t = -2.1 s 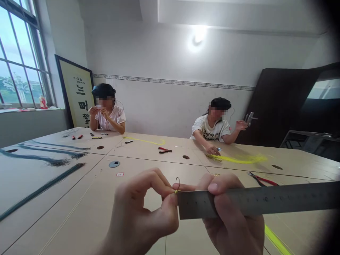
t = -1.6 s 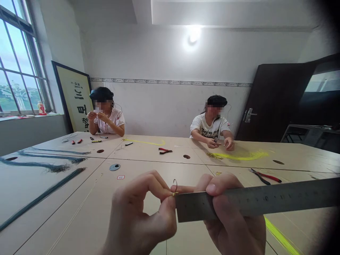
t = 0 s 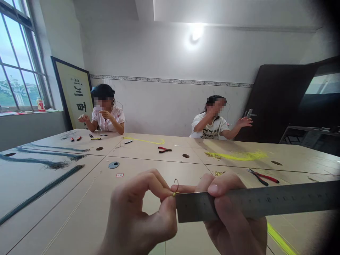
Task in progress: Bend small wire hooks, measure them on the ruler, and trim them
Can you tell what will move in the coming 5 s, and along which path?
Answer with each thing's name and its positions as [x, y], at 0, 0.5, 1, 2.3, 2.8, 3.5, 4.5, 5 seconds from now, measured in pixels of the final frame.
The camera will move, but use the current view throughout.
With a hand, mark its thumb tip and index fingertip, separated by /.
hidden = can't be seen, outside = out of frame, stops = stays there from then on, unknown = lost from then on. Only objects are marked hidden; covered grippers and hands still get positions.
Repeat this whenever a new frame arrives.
steel ruler: [260, 202] [289, 183] [254, 199] [252, 203] [252, 202] [254, 202] [258, 204] [259, 204]
right hand: [216, 190]/[211, 193] [274, 172]/[244, 171] [241, 197]/[213, 195] [235, 195]/[211, 196] [237, 194]/[214, 198] [234, 193]/[214, 195] [236, 193]/[216, 196] [238, 194]/[216, 198]

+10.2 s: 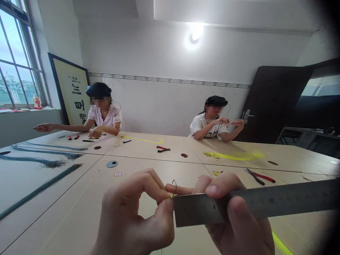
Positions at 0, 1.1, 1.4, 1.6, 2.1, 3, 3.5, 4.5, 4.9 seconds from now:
left hand: [161, 197]/[164, 216] [159, 196]/[162, 215] [160, 199]/[161, 216] [159, 198]/[162, 217] [160, 197]/[164, 216] [159, 198]/[162, 217] [158, 199]/[160, 217] [157, 198]/[160, 215] [158, 200]/[159, 221]

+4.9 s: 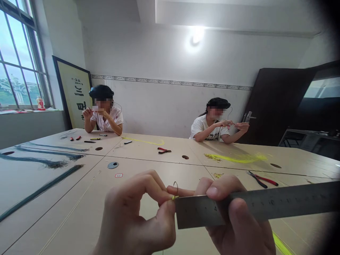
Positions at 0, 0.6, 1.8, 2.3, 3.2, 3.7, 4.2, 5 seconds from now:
left hand: [160, 201]/[160, 221] [161, 199]/[161, 219] [161, 199]/[163, 217] [162, 199]/[161, 217] [161, 201]/[162, 219] [161, 203]/[162, 221] [160, 202]/[161, 220] [158, 204]/[157, 208]

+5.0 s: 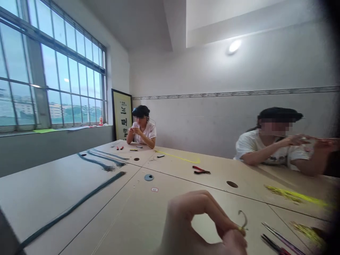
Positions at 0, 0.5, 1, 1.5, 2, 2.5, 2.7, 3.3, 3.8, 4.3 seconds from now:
small wire hook with yellow line: [243, 222] [241, 219] [239, 217] [239, 219] [248, 225] [250, 227] [251, 227] [252, 230] [250, 230] [250, 231]

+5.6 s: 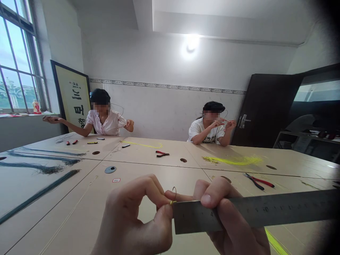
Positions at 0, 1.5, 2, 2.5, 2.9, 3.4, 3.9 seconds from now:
steel ruler: [258, 211] [166, 211] [168, 208] stops
small wire hook with yellow line: [174, 196] [160, 174] [169, 170] [170, 173] [169, 174] [181, 190] [320, 225]
left hand: [160, 204]/[165, 223] [156, 179]/[157, 190] [161, 176]/[163, 187] [168, 174]/[166, 185] [167, 174]/[165, 186] [173, 193]/[170, 204] outside
right hand: [220, 197]/[208, 209] [160, 214]/[164, 212] [164, 176]/[163, 179] [172, 175]/[169, 175] [171, 176]/[169, 175] [182, 187]/[182, 191] [312, 224]/[313, 226]

